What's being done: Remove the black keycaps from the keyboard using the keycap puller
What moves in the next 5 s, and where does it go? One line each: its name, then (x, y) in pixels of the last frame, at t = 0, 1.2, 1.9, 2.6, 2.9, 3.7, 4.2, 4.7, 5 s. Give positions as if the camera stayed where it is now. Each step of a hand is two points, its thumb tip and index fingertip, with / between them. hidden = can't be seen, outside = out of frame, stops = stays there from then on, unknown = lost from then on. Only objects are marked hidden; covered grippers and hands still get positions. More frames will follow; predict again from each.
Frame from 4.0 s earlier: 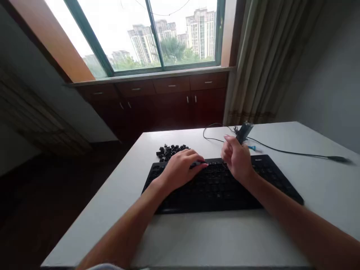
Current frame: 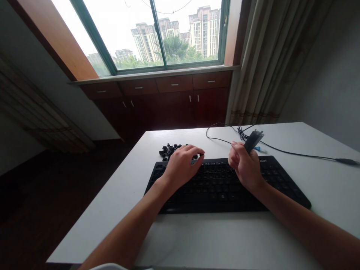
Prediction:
dark keycap puller: (249, 147) (235, 143) (227, 147) (223, 148) (222, 148) (225, 159) (234, 150) (239, 144) (238, 143)
left hand: (202, 155)/(204, 154) (217, 224)/(220, 167) (220, 194)/(216, 173) (218, 187)/(216, 179) (217, 186)/(216, 180) (238, 196)/(223, 157) (233, 200)/(220, 158) (215, 179)/(213, 175) (179, 150)/(181, 149)
right hand: (230, 141)/(239, 157) (226, 135)/(221, 148) (214, 142)/(222, 161) (209, 145)/(217, 160) (208, 144)/(216, 158) (209, 153)/(216, 173) (219, 144)/(224, 162) (223, 139)/(231, 155) (222, 140)/(230, 155)

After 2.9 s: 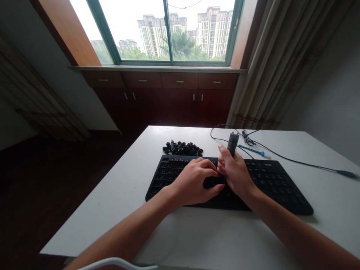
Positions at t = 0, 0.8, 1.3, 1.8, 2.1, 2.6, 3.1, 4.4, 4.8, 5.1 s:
dark keycap puller: (231, 150) (236, 162) (245, 153) (249, 148) (249, 146) (240, 148) (240, 149) (234, 150) stops
left hand: (224, 188)/(222, 181) (245, 200)/(232, 159) (240, 203)/(228, 160) (221, 181)/(219, 177) (186, 148)/(187, 147) (220, 176)/(221, 169) (227, 189)/(230, 188) (229, 188)/(229, 189) (230, 189)/(228, 190) (227, 184)/(222, 185)
right hand: (218, 145)/(225, 160) (221, 154)/(225, 174) (230, 146)/(233, 165) (234, 142)/(240, 159) (232, 143)/(239, 158) (227, 143)/(235, 158) (226, 143)/(234, 161) (220, 146)/(228, 161) (221, 146)/(229, 161) (218, 148)/(227, 166)

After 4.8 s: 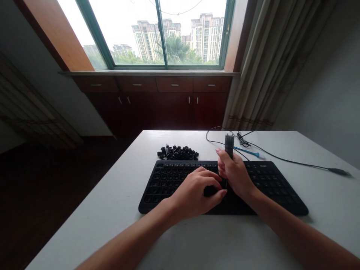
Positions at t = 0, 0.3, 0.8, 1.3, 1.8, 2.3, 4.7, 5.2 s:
dark keycap puller: (229, 152) (226, 153) (232, 157) (235, 159) (244, 152) (242, 149) (229, 158) (230, 156)
black keycap: hidden hidden hidden hidden (220, 259) hidden hidden (167, 145)
left hand: (226, 192)/(225, 193) (223, 187)/(218, 189) (232, 191)/(226, 149) (231, 191)/(233, 153) (231, 194)/(227, 168) (248, 238)/(242, 220) unknown
right hand: (216, 148)/(225, 163) (213, 151)/(222, 168) (219, 153)/(224, 168) (223, 153)/(227, 171) (231, 144)/(233, 163) (227, 145)/(233, 162) (214, 156)/(222, 173) (215, 154)/(222, 170)

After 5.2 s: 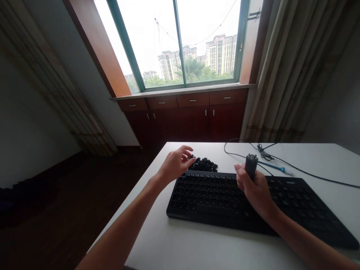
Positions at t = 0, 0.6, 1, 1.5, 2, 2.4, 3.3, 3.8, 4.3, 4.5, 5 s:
dark keycap puller: (250, 170) (254, 170) (262, 153) (263, 160) (268, 162) (264, 168) (264, 168) (269, 167) (261, 167) (262, 167) (254, 171)
left hand: (195, 158)/(193, 152) (209, 161)/(210, 161) (244, 201)/(241, 189) (261, 220)/(254, 201) (262, 230)/(247, 215) (259, 234)/(246, 212) (255, 220)/(241, 208) (255, 222)/(245, 212) (258, 225)/(246, 213) (258, 223)/(247, 210) (260, 219)/(248, 172)
right hand: (235, 166)/(243, 183) (236, 166)/(246, 184) (246, 150)/(255, 166) (253, 156)/(251, 166) (257, 158)/(253, 163) (252, 163)/(254, 176) (252, 164)/(255, 178) (254, 160)/(262, 178) (248, 161)/(257, 177) (248, 163)/(257, 180) (240, 167)/(250, 185)

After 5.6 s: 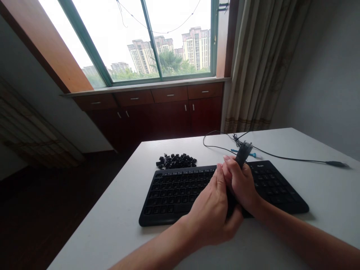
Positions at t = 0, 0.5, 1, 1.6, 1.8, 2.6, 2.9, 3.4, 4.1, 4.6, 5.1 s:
dark keycap puller: (240, 160) (236, 153) (233, 154) (227, 157) (231, 157) (232, 164) (237, 164) (240, 165) (251, 154) (244, 156) (242, 156)
black keycap: hidden hidden hidden hidden hidden hidden hidden hidden (223, 185) (172, 159) hidden
left hand: (237, 210)/(225, 166) (231, 197)/(231, 184) (231, 197)/(231, 185) (231, 197)/(230, 185) (230, 196)/(231, 185) (236, 209)/(221, 164) (237, 206)/(227, 163) (234, 200)/(229, 166) (225, 185)/(228, 181) (180, 157)/(180, 155) (195, 165)/(195, 165)
right hand: (225, 156)/(233, 176) (223, 152)/(234, 168) (219, 155)/(231, 170) (216, 157)/(221, 166) (218, 155)/(227, 170) (217, 161)/(226, 178) (221, 161)/(229, 179) (222, 161)/(230, 181) (233, 150)/(245, 165) (227, 153)/(238, 167) (226, 153)/(236, 167)

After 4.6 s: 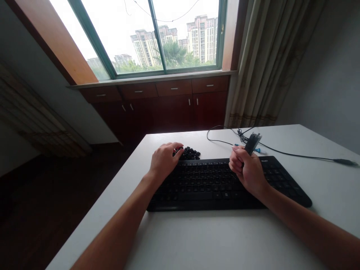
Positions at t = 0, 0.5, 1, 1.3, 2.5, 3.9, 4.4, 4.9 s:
dark keycap puller: (249, 149) (247, 149) (241, 151) (223, 144) (224, 155) (230, 159) (236, 153) (231, 153)
left hand: (184, 149)/(183, 147) (199, 157)/(199, 158) (216, 194)/(215, 189) (214, 193)/(215, 190) (218, 203)/(218, 189) (246, 204)/(220, 157) (225, 207)/(217, 187) (225, 203)/(220, 188)
right hand: (231, 146)/(242, 160) (230, 146)/(240, 160) (228, 145)/(231, 162) (212, 142)/(214, 153) (211, 153)/(218, 171) (213, 157)/(223, 176) (219, 153)/(230, 168) (215, 155)/(226, 172)

